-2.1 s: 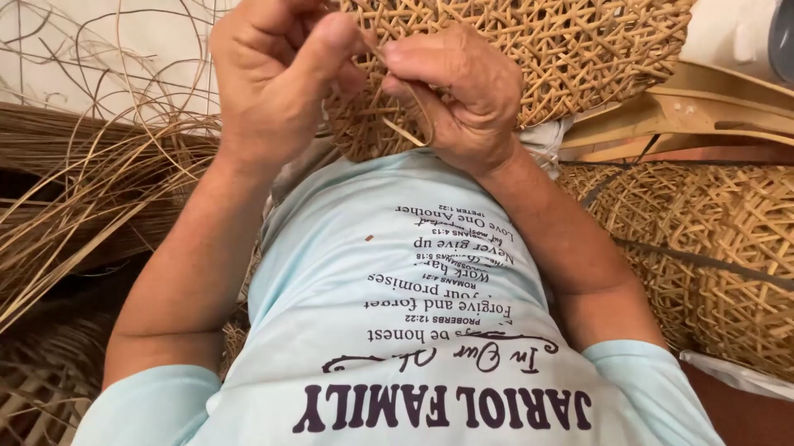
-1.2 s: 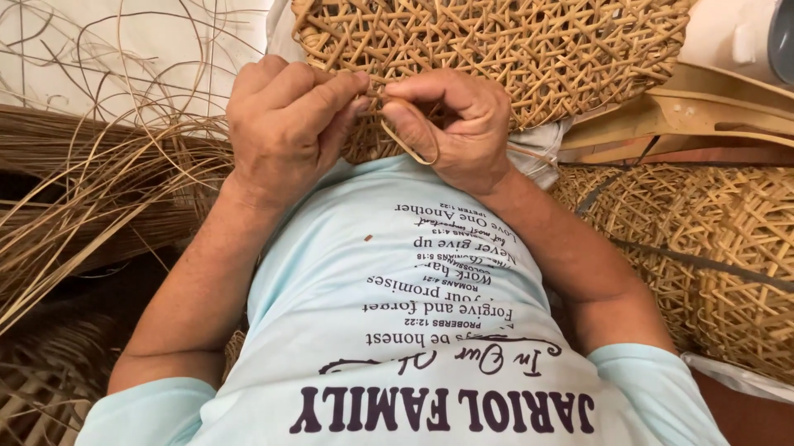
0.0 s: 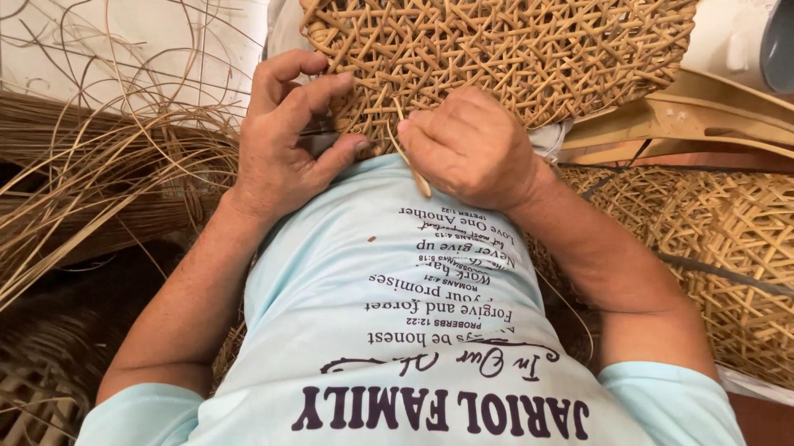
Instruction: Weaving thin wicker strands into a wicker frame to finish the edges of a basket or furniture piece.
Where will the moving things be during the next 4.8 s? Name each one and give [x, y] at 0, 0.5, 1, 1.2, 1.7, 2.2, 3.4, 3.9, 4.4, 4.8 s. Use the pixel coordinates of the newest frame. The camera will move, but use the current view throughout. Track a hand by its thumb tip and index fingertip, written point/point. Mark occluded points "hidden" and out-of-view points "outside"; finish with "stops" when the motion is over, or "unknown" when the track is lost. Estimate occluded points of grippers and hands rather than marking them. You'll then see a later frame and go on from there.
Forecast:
thin wicker strand: [419, 181] [437, 164] [448, 141] [449, 138] [451, 135] [456, 133] [442, 129] [432, 130] [445, 130] [444, 128]
left hand: [364, 137]/[348, 81] [365, 141]/[343, 81] [364, 149]/[316, 69] [364, 151]/[318, 69] [366, 146]/[323, 72] [355, 129]/[331, 82] [349, 115]/[334, 94] [347, 113]/[334, 96] [355, 117]/[342, 91] [363, 115]/[375, 98]
right hand: [403, 131]/[404, 128] [408, 124]/[411, 126] [409, 119]/[415, 121] [411, 116]/[419, 122] [414, 110]/[420, 121] [423, 107]/[424, 118] [421, 104]/[421, 114] [409, 103]/[413, 109] [434, 103]/[434, 109] [434, 102]/[436, 106]

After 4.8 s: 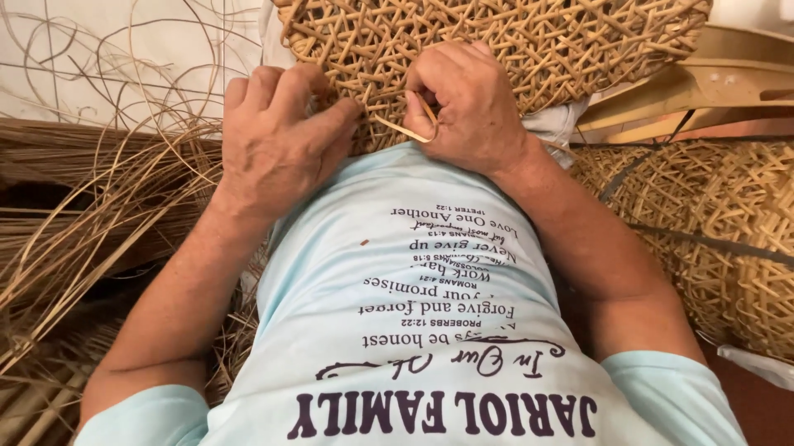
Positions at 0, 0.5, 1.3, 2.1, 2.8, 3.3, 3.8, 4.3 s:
thin wicker strand: [431, 120] [419, 129] [442, 124] [435, 125] [428, 162] [412, 175] [408, 173] [416, 152]
left hand: [348, 115]/[356, 96] [350, 122]/[359, 104] [367, 102]/[380, 76] [378, 117]/[364, 115] [361, 115]/[345, 77] [361, 165]/[347, 81] stops
right hand: [418, 95]/[419, 99] [409, 101]/[414, 107] [416, 96]/[423, 96] [398, 101]/[410, 101] [423, 101]/[421, 116] [396, 115]/[413, 129] [399, 114]/[422, 138] [402, 106]/[414, 120]

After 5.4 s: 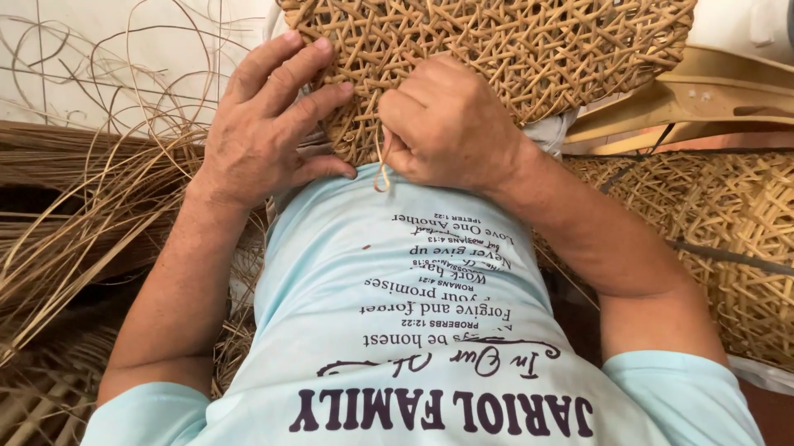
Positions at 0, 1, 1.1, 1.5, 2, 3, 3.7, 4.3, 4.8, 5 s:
thin wicker strand: [383, 178] [392, 175] [390, 177] [387, 190] [407, 158] [409, 151] [413, 151] [441, 156] [458, 125] [449, 126]
left hand: [368, 171]/[348, 85] [365, 172]/[346, 86] [365, 172]/[345, 85] [367, 172]/[349, 84] [367, 174]/[349, 86] [369, 170]/[349, 87] [366, 167]/[359, 106] [346, 82]/[352, 71] [381, 117]/[406, 97] [392, 131]/[402, 114]
right hand: [396, 113]/[407, 128] [404, 110]/[417, 135] [405, 112]/[417, 135] [395, 122]/[411, 148] [407, 115]/[418, 129] [412, 111]/[423, 121] [414, 114]/[425, 120] [430, 108]/[443, 117] [429, 98]/[439, 90] [421, 103]/[429, 93]

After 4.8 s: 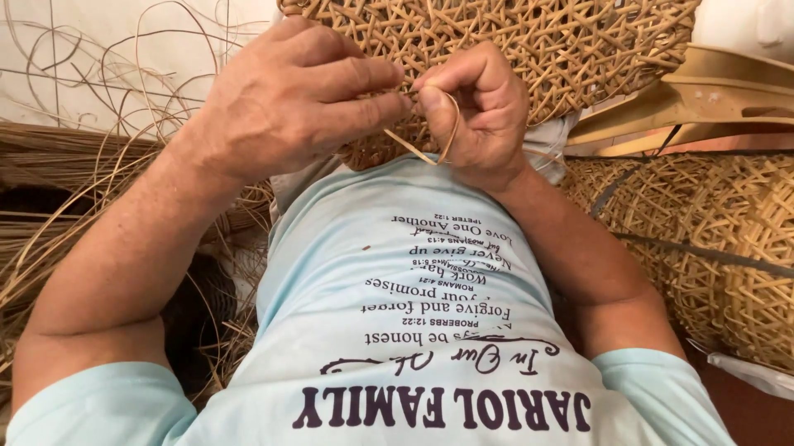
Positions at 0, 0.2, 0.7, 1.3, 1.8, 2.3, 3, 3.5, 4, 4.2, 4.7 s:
thin wicker strand: [455, 124] [446, 125] [431, 137] [422, 167] [411, 180] [424, 185] [430, 154] [447, 162] [433, 147] [440, 141] [420, 162]
left hand: [379, 116]/[404, 97] [391, 130]/[400, 114] [374, 130]/[367, 122] [365, 127]/[367, 116] [349, 143]/[352, 141] [276, 151]/[287, 156] [367, 133]/[355, 127] [285, 139]/[269, 149] [364, 138]/[363, 126] [365, 139]/[375, 122] [348, 124]/[355, 112]
right hand: [427, 98]/[437, 90] [419, 102]/[427, 93] [404, 116]/[416, 114] [400, 128]/[416, 139] [395, 138]/[404, 145] [422, 124]/[433, 137] [401, 148]/[416, 142] [446, 101]/[459, 105] [402, 141]/[418, 131] [409, 133]/[425, 121] [397, 127]/[409, 134]

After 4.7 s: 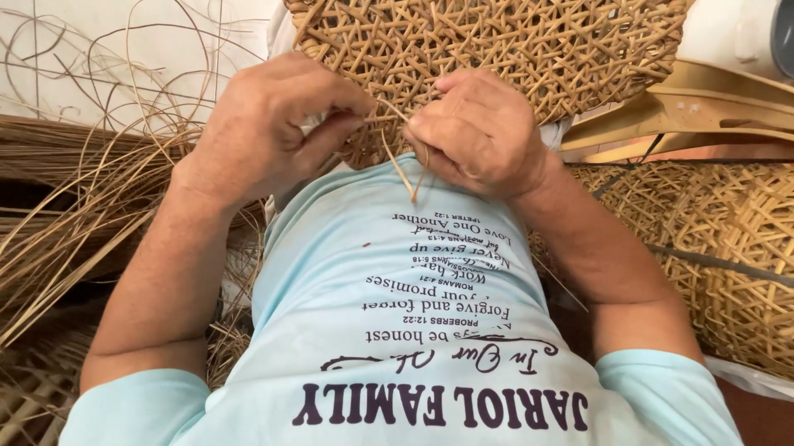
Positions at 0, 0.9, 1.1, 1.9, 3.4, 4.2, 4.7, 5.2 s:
thin wicker strand: [424, 161] [396, 189] [398, 176] [410, 159] [406, 154] [449, 131] [448, 129] [429, 147]
left hand: [353, 122]/[361, 109] [326, 137]/[324, 122] [329, 137]/[324, 121] [333, 139]/[329, 123] [350, 130]/[365, 110] [380, 125]/[393, 114] [367, 148]/[394, 132] [368, 134]/[368, 134]
right hand: [402, 126]/[414, 133] [390, 128]/[420, 153] [404, 117]/[424, 138] [408, 119]/[418, 129] [416, 117]/[428, 126] [419, 121]/[433, 110] [417, 116]/[428, 111] [395, 132]/[409, 131]

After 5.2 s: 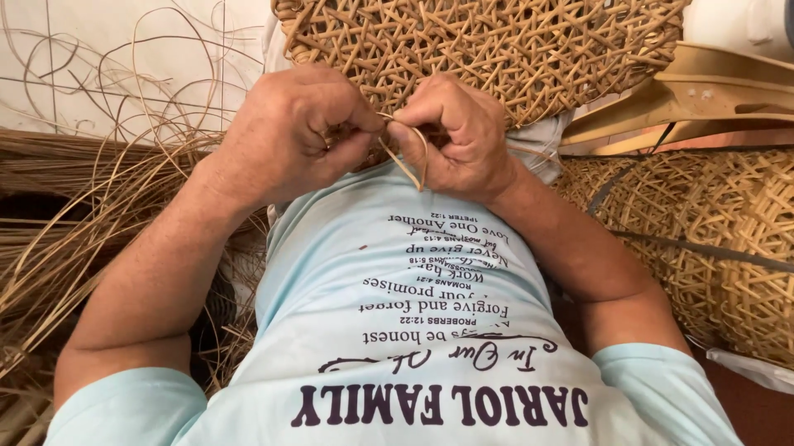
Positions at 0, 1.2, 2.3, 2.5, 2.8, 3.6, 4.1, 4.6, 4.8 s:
thin wicker strand: [423, 146] [427, 139] [427, 161] [415, 184] [406, 187] [378, 186] [388, 180] [390, 173] [390, 172]
left hand: [362, 134]/[361, 135] [354, 145]/[347, 145] [385, 141]/[374, 131] [375, 153]/[373, 119] [332, 135]/[326, 105] [373, 194]/[373, 183] [366, 192]/[365, 170] stops
right hand: [388, 132]/[402, 130] [393, 121]/[404, 121] [400, 140]/[410, 142] [395, 145]/[403, 140] [407, 123]/[418, 140] [378, 127]/[400, 145] [395, 120]/[409, 135] [389, 125]/[403, 133] [389, 123]/[402, 133]

